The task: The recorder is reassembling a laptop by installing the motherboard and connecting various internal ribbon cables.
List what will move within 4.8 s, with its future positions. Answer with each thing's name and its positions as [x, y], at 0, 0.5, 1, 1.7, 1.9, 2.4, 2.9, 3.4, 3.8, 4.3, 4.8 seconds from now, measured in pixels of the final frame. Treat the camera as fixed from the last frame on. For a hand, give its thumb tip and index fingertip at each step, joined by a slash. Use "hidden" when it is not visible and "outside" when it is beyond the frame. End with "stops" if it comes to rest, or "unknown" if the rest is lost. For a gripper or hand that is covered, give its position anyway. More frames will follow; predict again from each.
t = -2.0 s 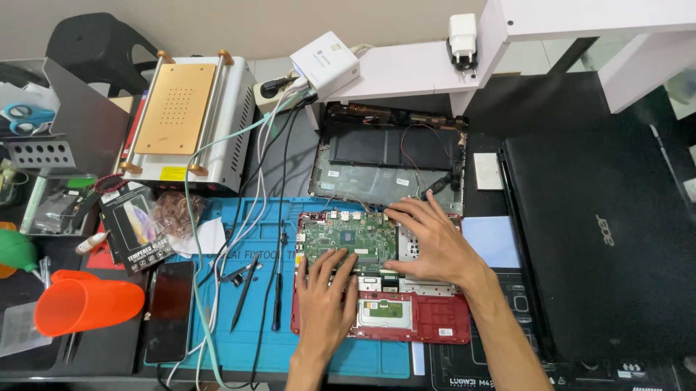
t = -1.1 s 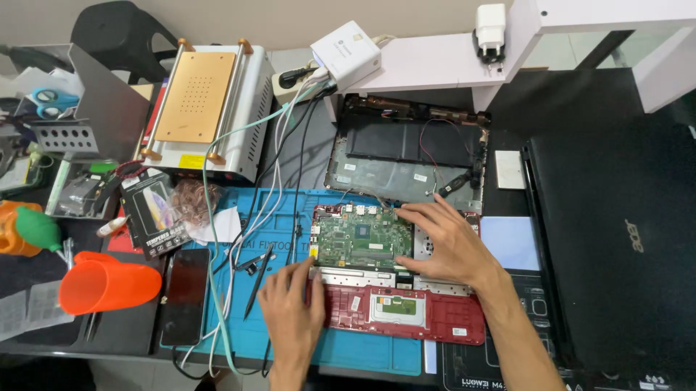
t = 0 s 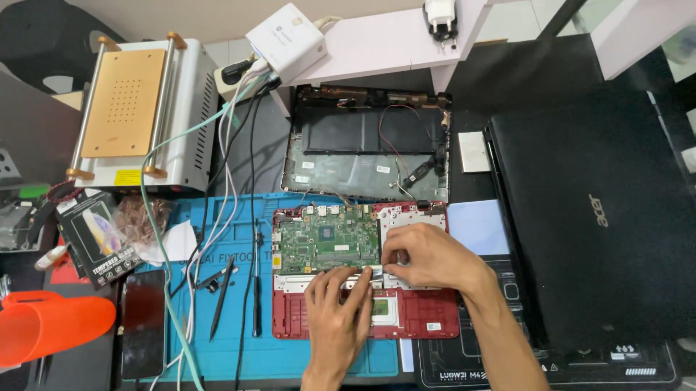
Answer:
right hand: [390, 272]/[390, 262] [392, 275]/[388, 267] [387, 281]/[384, 261] [388, 279]/[384, 265] [386, 279]/[386, 259] [387, 282]/[383, 270] [387, 283]/[380, 263] [387, 285]/[380, 266] [389, 287]/[380, 270] [388, 281]/[388, 260] [387, 279]/[383, 254]

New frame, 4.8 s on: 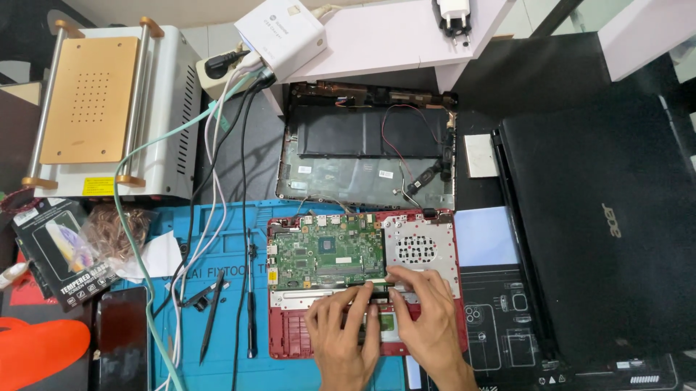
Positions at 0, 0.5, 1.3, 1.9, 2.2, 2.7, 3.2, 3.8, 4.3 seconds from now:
left hand: [374, 308]/[366, 285] [375, 309]/[366, 277] [372, 311]/[368, 288] [371, 311]/[363, 285] [373, 312]/[366, 286] [374, 313]/[371, 292] [374, 318]/[372, 295] [375, 321]/[374, 300] [371, 314]/[370, 293]
right hand: [396, 294]/[392, 268] [392, 292]/[388, 263] [390, 291]/[390, 256] [393, 293]/[391, 254] [394, 290]/[395, 252] [395, 291]/[394, 255] [396, 292]/[405, 255] stops

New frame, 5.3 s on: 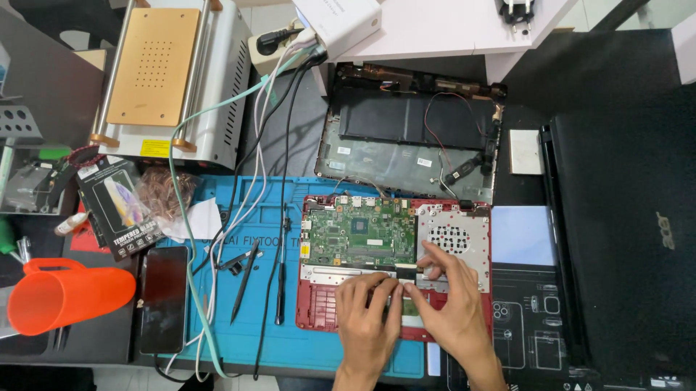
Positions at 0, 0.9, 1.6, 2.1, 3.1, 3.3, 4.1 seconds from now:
left hand: [399, 291]/[394, 281] [328, 287]/[324, 269] [291, 287]/[282, 273] [290, 287]/[280, 272] [283, 284]/[275, 267] stops
right hand: [410, 289]/[425, 242] [419, 252]/[424, 216] [408, 226]/[410, 200] [410, 228]/[411, 203] [414, 226]/[417, 202] [425, 230]/[422, 218] [423, 252]/[421, 246]

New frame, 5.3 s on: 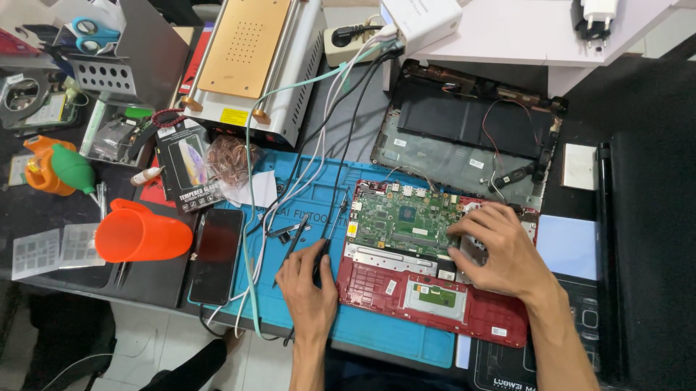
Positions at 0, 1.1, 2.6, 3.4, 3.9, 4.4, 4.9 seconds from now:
black-handled precision screwdriver: [322, 254] [322, 249] [362, 266] [374, 264] [377, 262] [376, 265] [369, 258]
left hand: [326, 259]/[321, 241] [318, 254]/[311, 239] [353, 274]/[353, 258] [365, 272]/[367, 259] [364, 269]/[368, 258] [363, 270]/[367, 258] [359, 265]/[362, 254]
right hand: [454, 252]/[454, 234] [444, 245]/[445, 223] [433, 271]/[437, 234] [433, 263]/[434, 251] [439, 258]/[441, 250] [437, 262]/[436, 255] [449, 242]/[448, 241]

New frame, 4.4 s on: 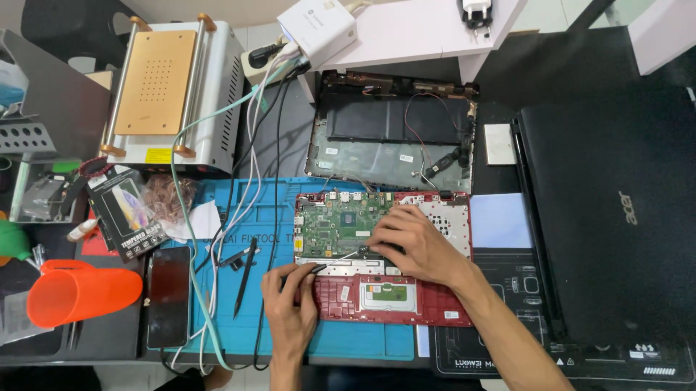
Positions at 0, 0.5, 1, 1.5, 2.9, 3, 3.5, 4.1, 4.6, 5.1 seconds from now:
black-handled precision screwdriver: [320, 268] [312, 262] [309, 266] [308, 268] [315, 259] [318, 260] [327, 258] [326, 260] [338, 262] [345, 260]
left hand: [309, 276]/[309, 263] [304, 272]/[304, 260] [300, 275]/[301, 263] [300, 276]/[298, 264] [305, 275]/[303, 256] [307, 271]/[306, 254] [320, 271]/[315, 254] [317, 272]/[312, 255] [330, 275]/[326, 256] [338, 272]/[333, 253]
right hand: [374, 253]/[372, 246] [381, 231]/[381, 230] [380, 236]/[380, 231] [376, 241]/[378, 232] [389, 227]/[390, 222] [394, 227]/[393, 220] [387, 237]/[386, 228] [385, 252]/[381, 237] [400, 245]/[404, 236] [405, 243]/[410, 232]

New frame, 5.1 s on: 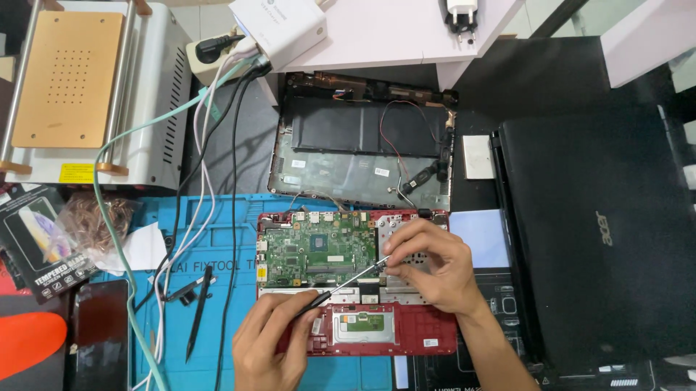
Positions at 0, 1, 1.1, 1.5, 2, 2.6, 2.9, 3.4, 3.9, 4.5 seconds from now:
black-handled precision screwdriver: [322, 298] [326, 301] [327, 302] [330, 307] [321, 311] [264, 326] [201, 336] [217, 321] hidden hidden
left hand: [315, 311]/[309, 291] [315, 312]/[312, 292] [316, 312]/[315, 292] [314, 316]/[314, 295] [308, 317]/[306, 300] [253, 347]/[246, 326] [186, 364]/[183, 333] [205, 351]/[202, 322] [223, 357]/[226, 330] [215, 357]/[217, 323]
right hand: [387, 273]/[394, 263] [397, 275]/[400, 261] [395, 275]/[396, 264] [405, 258]/[406, 258] [411, 258]/[421, 252] [366, 289]/[365, 251] [363, 293]/[352, 244] [359, 291]/[351, 254] stops

